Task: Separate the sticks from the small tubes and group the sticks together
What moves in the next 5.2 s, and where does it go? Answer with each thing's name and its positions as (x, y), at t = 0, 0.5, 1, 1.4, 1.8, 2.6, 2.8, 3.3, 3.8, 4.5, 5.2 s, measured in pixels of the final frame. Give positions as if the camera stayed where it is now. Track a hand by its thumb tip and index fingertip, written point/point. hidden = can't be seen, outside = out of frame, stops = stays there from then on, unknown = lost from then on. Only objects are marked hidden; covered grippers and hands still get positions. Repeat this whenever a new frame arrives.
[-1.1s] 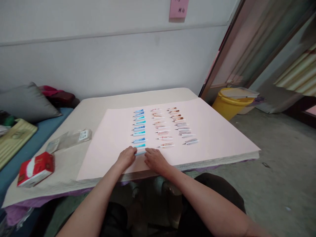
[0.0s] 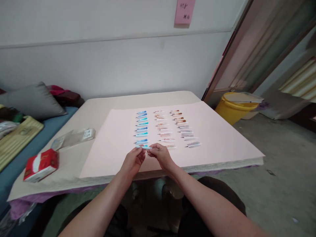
pale turquoise pen tip tube: (146, 148) (124, 142) (122, 142) (120, 142) (122, 144) (136, 148) (136, 147) (135, 149) (116, 142) (116, 146) (120, 145)
thin white pen refill stick: (141, 149) (140, 150) (137, 154) (133, 145) (134, 149) (141, 152) (143, 152) (142, 152) (125, 140) (126, 145) (129, 145)
left hand: (142, 148)/(141, 146) (119, 142)/(121, 141) (120, 142)/(121, 141) (119, 141)/(120, 139) (120, 141)/(121, 141) (135, 143)/(134, 146) (136, 145)/(136, 147) (137, 147)/(135, 148) (117, 141)/(115, 140) (120, 143)/(119, 142) (123, 142)/(122, 143)
right hand: (150, 149)/(151, 148) (152, 153)/(150, 150) (148, 154)/(146, 155) (144, 150)/(143, 152) (144, 153)/(143, 156) (144, 152)/(144, 156) (145, 153)/(146, 155) (143, 152)/(145, 153) (148, 148)/(146, 147) (145, 151)/(143, 151) (144, 148)/(142, 149)

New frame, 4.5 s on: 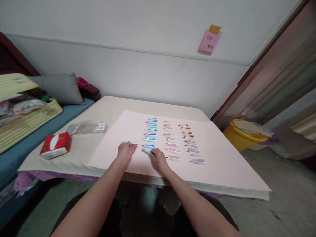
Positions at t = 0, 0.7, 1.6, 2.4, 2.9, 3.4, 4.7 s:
pale turquoise pen tip tube: (127, 143) (131, 142) (136, 143) (138, 141) (141, 142) stops
left hand: (131, 141)/(130, 140) (134, 141)/(133, 142) (139, 142)/(137, 143) (142, 142)/(141, 142) (145, 144)/(145, 144) (145, 141)/(142, 144) (143, 143)/(140, 139)
right hand: (152, 154)/(150, 155) (153, 152)/(150, 152) (153, 152)/(151, 155) (154, 152)/(150, 151) (151, 155)/(146, 145) (150, 155)/(147, 150) (149, 157)/(145, 157)

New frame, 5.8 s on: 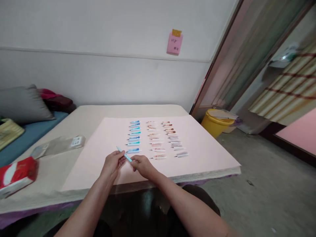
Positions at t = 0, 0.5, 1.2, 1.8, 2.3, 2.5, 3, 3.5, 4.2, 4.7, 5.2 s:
turquoise pen barrel tube: (129, 159) (131, 160) (133, 159) (134, 157) (135, 158) (133, 159) (132, 159) (132, 160) (139, 169) (138, 166) (135, 162)
left hand: (125, 151)/(123, 153) (126, 152)/(123, 153) (125, 153)/(124, 153) (124, 151)/(122, 151) (130, 152)/(129, 152) (129, 152)/(128, 154) (125, 150)/(123, 156) (124, 149)/(122, 155) (122, 149)/(124, 149) (122, 150)/(123, 150) (124, 150)/(126, 149)
right hand: (133, 164)/(129, 165) (132, 165)/(133, 162) (137, 164)/(134, 159) (137, 159)/(135, 155) (135, 160)/(136, 160) (135, 160)/(136, 162) (134, 161)/(135, 167) (133, 161)/(132, 164) (133, 160)/(132, 162) (136, 154)/(133, 162) (133, 158)/(132, 163)

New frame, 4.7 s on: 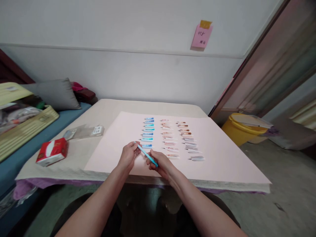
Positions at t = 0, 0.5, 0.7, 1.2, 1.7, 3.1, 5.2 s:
turquoise pen barrel tube: (153, 161) (150, 157) (149, 153) (153, 159) (148, 152) (151, 157) hidden
right hand: (151, 149)/(148, 156) (148, 152)/(147, 156) (148, 153)/(148, 159) (150, 152)/(148, 158) (148, 153)/(148, 159) (150, 152)/(148, 156) (144, 160)/(142, 160)

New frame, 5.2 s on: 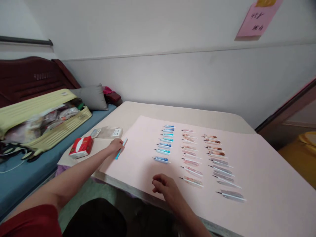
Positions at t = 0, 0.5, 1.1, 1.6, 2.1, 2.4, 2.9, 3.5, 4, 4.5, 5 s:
pale blue pen tip tube: (160, 162) (160, 162) (160, 162) (163, 162) (162, 165) (156, 169) (154, 170) (147, 161) (142, 154) stops
thin white pen refill stick: (160, 160) (160, 160) (160, 160) (160, 160) (160, 160) (160, 160) (160, 160) (161, 159) (156, 165) (151, 159) (151, 163)
right hand: (154, 181)/(153, 180) (155, 181)/(154, 181) (158, 185)/(156, 185) (154, 198)/(152, 200) (161, 187)/(159, 191) (173, 173)/(169, 175) (159, 174)/(159, 171) (167, 165)/(166, 163) (164, 172)/(163, 170) (159, 171)/(158, 173) (161, 174)/(159, 177)

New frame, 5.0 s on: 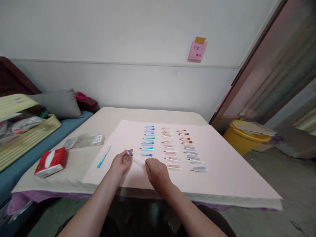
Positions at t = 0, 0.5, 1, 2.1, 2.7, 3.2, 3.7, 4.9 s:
pale blue pen tip tube: (128, 153) (128, 153) (130, 153) (127, 155) (116, 150) (118, 152) (121, 152) (126, 151)
thin white pen refill stick: (139, 159) (138, 160) (141, 159) (141, 156) (135, 150) (133, 151) (134, 153) hidden
left hand: (128, 151)/(129, 149) (127, 149)/(127, 149) (131, 151)/(130, 151) (133, 154)/(132, 154) (124, 149)/(124, 149) (125, 151)/(124, 150) (127, 151)/(126, 151) (133, 151)/(133, 151)
right hand: (149, 164)/(148, 167) (148, 165)/(147, 168) (149, 164)/(148, 168) (149, 156)/(150, 161) (149, 157)/(147, 156) (147, 156)/(145, 155) (147, 157)/(145, 157) (146, 160)/(144, 164)

